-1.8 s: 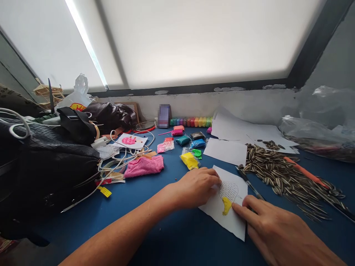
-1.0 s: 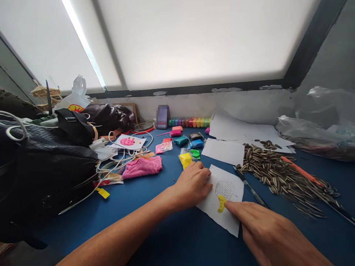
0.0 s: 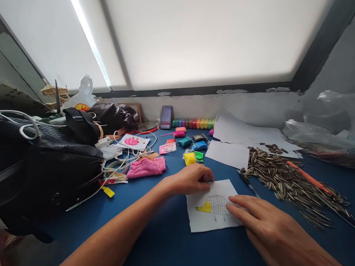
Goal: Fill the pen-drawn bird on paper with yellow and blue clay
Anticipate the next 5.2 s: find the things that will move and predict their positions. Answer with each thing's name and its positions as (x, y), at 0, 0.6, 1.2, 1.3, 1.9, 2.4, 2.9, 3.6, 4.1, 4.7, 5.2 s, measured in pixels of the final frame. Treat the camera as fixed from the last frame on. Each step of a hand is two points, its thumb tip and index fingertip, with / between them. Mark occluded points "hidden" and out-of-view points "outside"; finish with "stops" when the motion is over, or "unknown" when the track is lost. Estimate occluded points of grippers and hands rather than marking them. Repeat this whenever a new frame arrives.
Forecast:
left hand: (208, 188)/(211, 183) (204, 193)/(208, 191) (199, 220)/(206, 192) (199, 220)/(207, 192) (198, 220)/(207, 192) (199, 220)/(207, 192) (198, 221)/(207, 192) (198, 221)/(207, 192) (198, 222)/(207, 193) (198, 220)/(207, 193) (195, 216)/(206, 193)
right hand: (252, 219)/(226, 208) (228, 214)/(207, 208) (224, 215)/(208, 209) (222, 216)/(209, 211) (223, 212)/(206, 200) (224, 217)/(206, 204) (217, 219)/(208, 209) (218, 218)/(208, 208) (217, 215)/(205, 203) (220, 217)/(205, 202) (214, 221)/(203, 207)

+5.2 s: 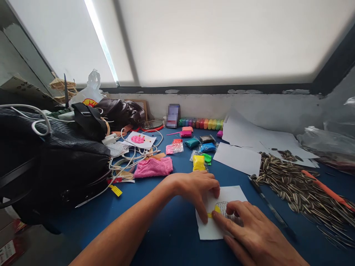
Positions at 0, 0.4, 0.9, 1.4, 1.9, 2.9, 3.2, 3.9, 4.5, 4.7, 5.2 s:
left hand: (204, 224)/(215, 200) (201, 221)/(215, 200) (201, 221)/(216, 200) (202, 218)/(216, 198) (200, 196)/(216, 200) (212, 201)/(215, 201) stops
right hand: (225, 232)/(213, 215) (222, 235)/(210, 219) (223, 233)/(211, 214) (222, 232)/(209, 212) (219, 235)/(206, 213) (226, 229)/(212, 212) (223, 232)/(209, 214) (221, 237)/(208, 217) (231, 236)/(220, 221) (228, 236)/(217, 218) (228, 235)/(218, 216)

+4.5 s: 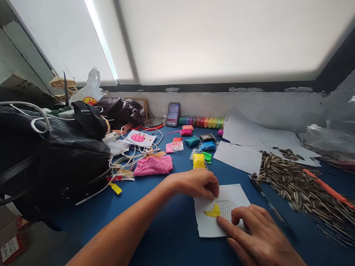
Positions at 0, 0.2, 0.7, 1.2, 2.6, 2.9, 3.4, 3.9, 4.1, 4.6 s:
paper with bird drawing: (222, 211) (222, 211) (222, 211) (222, 211) (223, 212) (225, 215) (236, 210) stops
left hand: (212, 199)/(215, 199) (212, 200)/(215, 199) (212, 199)/(215, 199) (212, 200)/(215, 200) (210, 193)/(209, 188) (212, 189)/(212, 190) (221, 187)/(220, 188) (226, 215)/(229, 191) (220, 226)/(231, 191) (220, 225)/(230, 191)
right hand: (231, 234)/(220, 219) (227, 234)/(217, 216) (227, 234)/(217, 214) (224, 233)/(217, 210) (246, 214)/(236, 208) (248, 215)/(236, 205) (247, 210)/(230, 201) (244, 207)/(224, 201) (245, 208)/(224, 203) (242, 208)/(224, 204)

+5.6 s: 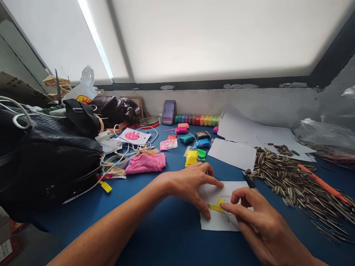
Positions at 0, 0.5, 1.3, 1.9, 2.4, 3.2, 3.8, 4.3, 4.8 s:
right hand: (238, 214)/(219, 204) (225, 220)/(215, 211) (223, 226)/(210, 206) (226, 224)/(213, 208) (226, 221)/(212, 207) (234, 216)/(221, 206) (234, 217)/(223, 209) (231, 217)/(217, 207) (228, 219)/(215, 204)

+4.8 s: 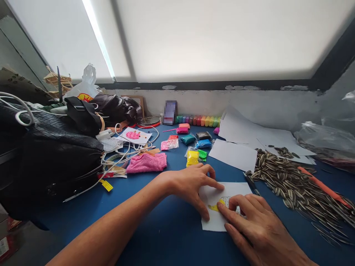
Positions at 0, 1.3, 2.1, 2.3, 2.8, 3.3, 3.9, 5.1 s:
paper with bird drawing: (226, 207) (226, 207) (230, 216) (230, 217) (235, 215) stops
left hand: (209, 224)/(225, 192) (207, 218)/(223, 191) (212, 186)/(214, 187) (212, 185)/(212, 187) (211, 184)/(213, 187) (199, 161)/(203, 158) (200, 164)/(204, 158) (213, 184)/(217, 185)
right hand: (230, 220)/(216, 205) (235, 225)/(223, 217) (245, 204)/(234, 187) (246, 204)/(235, 190) (250, 202)/(238, 188) (254, 201)/(252, 201) (245, 231)/(230, 223) (221, 234)/(209, 216)

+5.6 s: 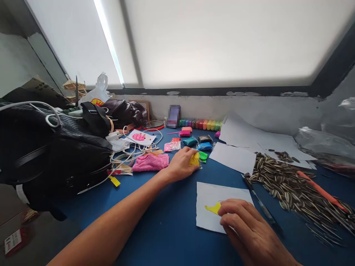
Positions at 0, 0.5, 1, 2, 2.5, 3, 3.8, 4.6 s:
yellow clay packet: (195, 160) (196, 160) (201, 154) (209, 169) (206, 165) (204, 161) (200, 156) (200, 156)
green clay packet: (203, 157) (203, 157) (202, 153) (199, 145) (197, 147) stops
blue clay packet: (205, 146) (205, 146) (205, 146) (205, 146) (205, 146) (207, 145) (208, 129) (216, 156)
left hand: (198, 167)/(199, 152) (203, 166)/(199, 153) (201, 152)/(199, 147) (191, 146)/(195, 148) (205, 167)/(209, 165) (208, 154)/(210, 143) (205, 133)/(208, 130) (222, 158)/(217, 156)
right hand: (228, 224)/(220, 227) (229, 234)/(239, 263) (225, 236)/(237, 261) (224, 237)/(236, 260) (223, 236)/(231, 256) (225, 237)/(236, 259) (224, 235)/(234, 258) (234, 221)/(234, 228)

